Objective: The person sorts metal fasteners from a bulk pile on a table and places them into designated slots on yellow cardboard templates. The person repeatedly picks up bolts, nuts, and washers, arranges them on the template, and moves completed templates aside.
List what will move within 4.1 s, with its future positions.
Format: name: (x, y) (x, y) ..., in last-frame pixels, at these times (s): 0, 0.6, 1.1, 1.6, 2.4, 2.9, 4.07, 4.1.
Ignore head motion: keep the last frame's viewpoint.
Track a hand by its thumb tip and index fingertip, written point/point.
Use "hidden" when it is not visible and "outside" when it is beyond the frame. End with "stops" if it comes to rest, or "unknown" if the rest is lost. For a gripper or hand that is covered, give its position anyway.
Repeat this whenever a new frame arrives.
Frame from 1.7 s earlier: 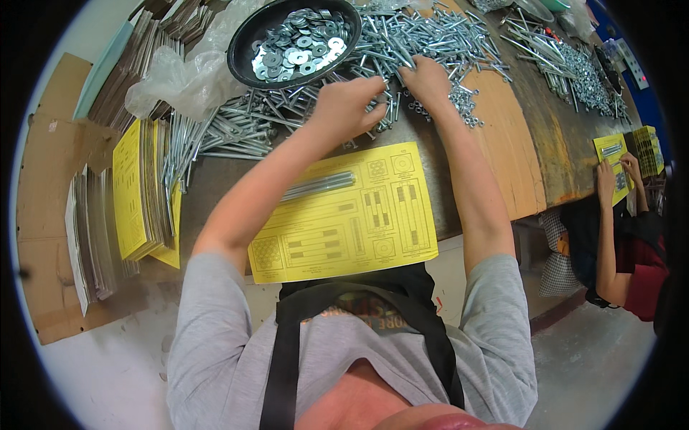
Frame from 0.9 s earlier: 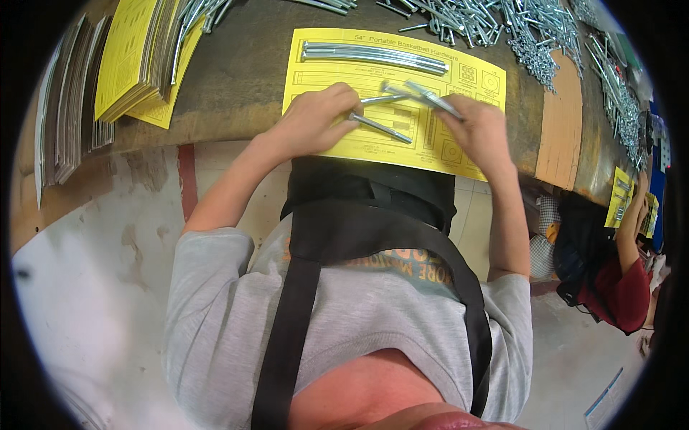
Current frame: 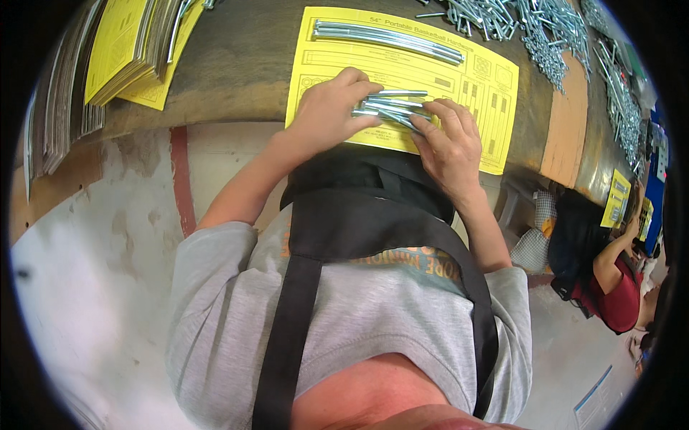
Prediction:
left hand: (373, 124)/(375, 91) (375, 125)/(382, 91) (379, 125)/(380, 91) (377, 124)/(378, 93) (364, 121)/(372, 89) (368, 124)/(372, 91) (441, 106)/(442, 98) (440, 106)/(442, 99)
right hand: (422, 131)/(419, 117) (413, 148)/(441, 111) (419, 132)/(447, 94) (408, 143)/(428, 103) (416, 130)/(440, 83) (416, 128)/(432, 89) (437, 137)/(443, 138) (437, 138)/(443, 139)

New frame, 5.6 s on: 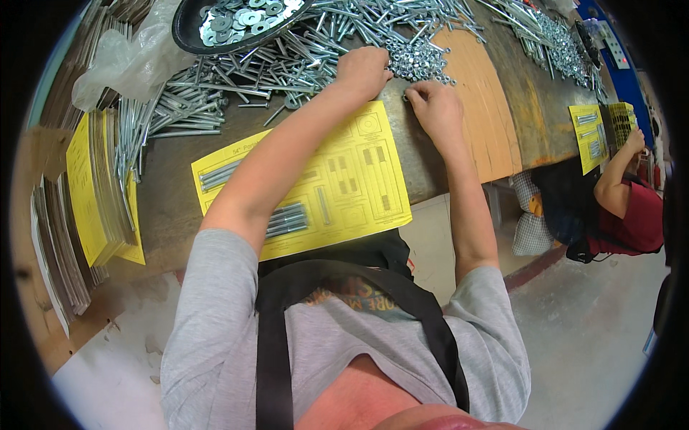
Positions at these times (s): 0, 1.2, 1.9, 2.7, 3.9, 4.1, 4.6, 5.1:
bunch of short steel bolts: hidden hidden hidden hidden (387, 132) (366, 177) (352, 179) (347, 182)
left hand: (389, 76)/(381, 66) (330, 128)/(330, 117) (336, 137)/(333, 122) (385, 42)/(388, 35) (367, 152)/(372, 144) (353, 196)/(359, 192) (343, 197)/(347, 192) (342, 194)/(339, 185)
right hand: (408, 90)/(410, 86) (349, 124)/(346, 118) (356, 134)/(353, 121) (424, 34)/(421, 36) (431, 74)/(428, 68) (393, 124)/(387, 115) (376, 139)/(368, 131) (397, 202)/(389, 198)

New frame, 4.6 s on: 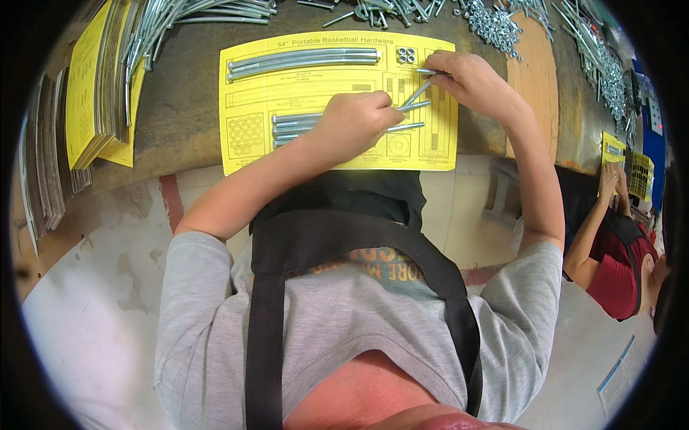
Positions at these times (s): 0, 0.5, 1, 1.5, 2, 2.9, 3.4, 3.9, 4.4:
bunch of short steel bolts: (410, 105) (403, 107) (407, 95) (405, 99) (402, 100) (400, 98) (401, 97) (419, 93) (419, 93)
left hand: (388, 124)/(393, 120) (386, 121)/(386, 110) (392, 126)/(390, 111) (394, 125)/(405, 76) (391, 122)/(412, 62) (386, 127)/(392, 107) (385, 126)/(387, 112) (384, 127)/(388, 109) (333, 88)/(335, 69)
right hand: (436, 78)/(430, 69) (441, 146)/(434, 139) (424, 97)/(426, 73) (422, 109)/(424, 77) (412, 126)/(415, 104) (407, 126)/(413, 110) (408, 125)/(413, 110) outside outside

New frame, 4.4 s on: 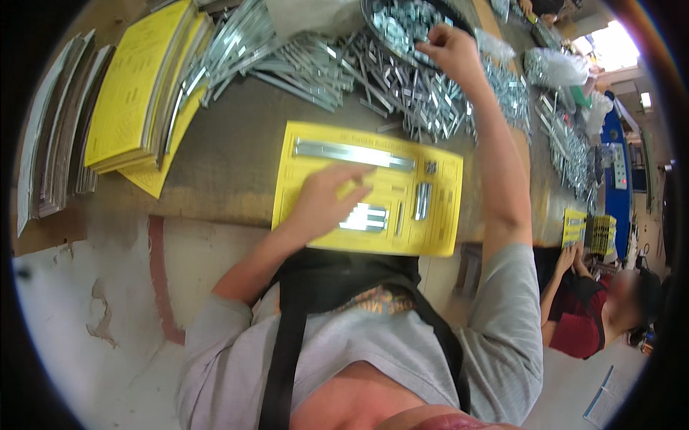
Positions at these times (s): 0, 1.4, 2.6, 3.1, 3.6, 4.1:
yellow cardboard template: (368, 189) (368, 189) (399, 189) (409, 185) (428, 186) (313, 197)
large flat metal washer: (422, 46) (433, 231) (449, 230) (449, 230) (449, 230) hidden
left hand: (367, 189)/(369, 173) (431, 275)/(429, 284) (293, 141)/(303, 154) (315, 143)/(330, 154) (338, 153)/(356, 160) (134, 111)/(139, 107)
right hand: (417, 51)/(432, 48) (428, 234)/(436, 232) (471, 244)/(468, 240) (485, 243)/(484, 238) (498, 243)/(504, 239) (399, 236)/(413, 228)

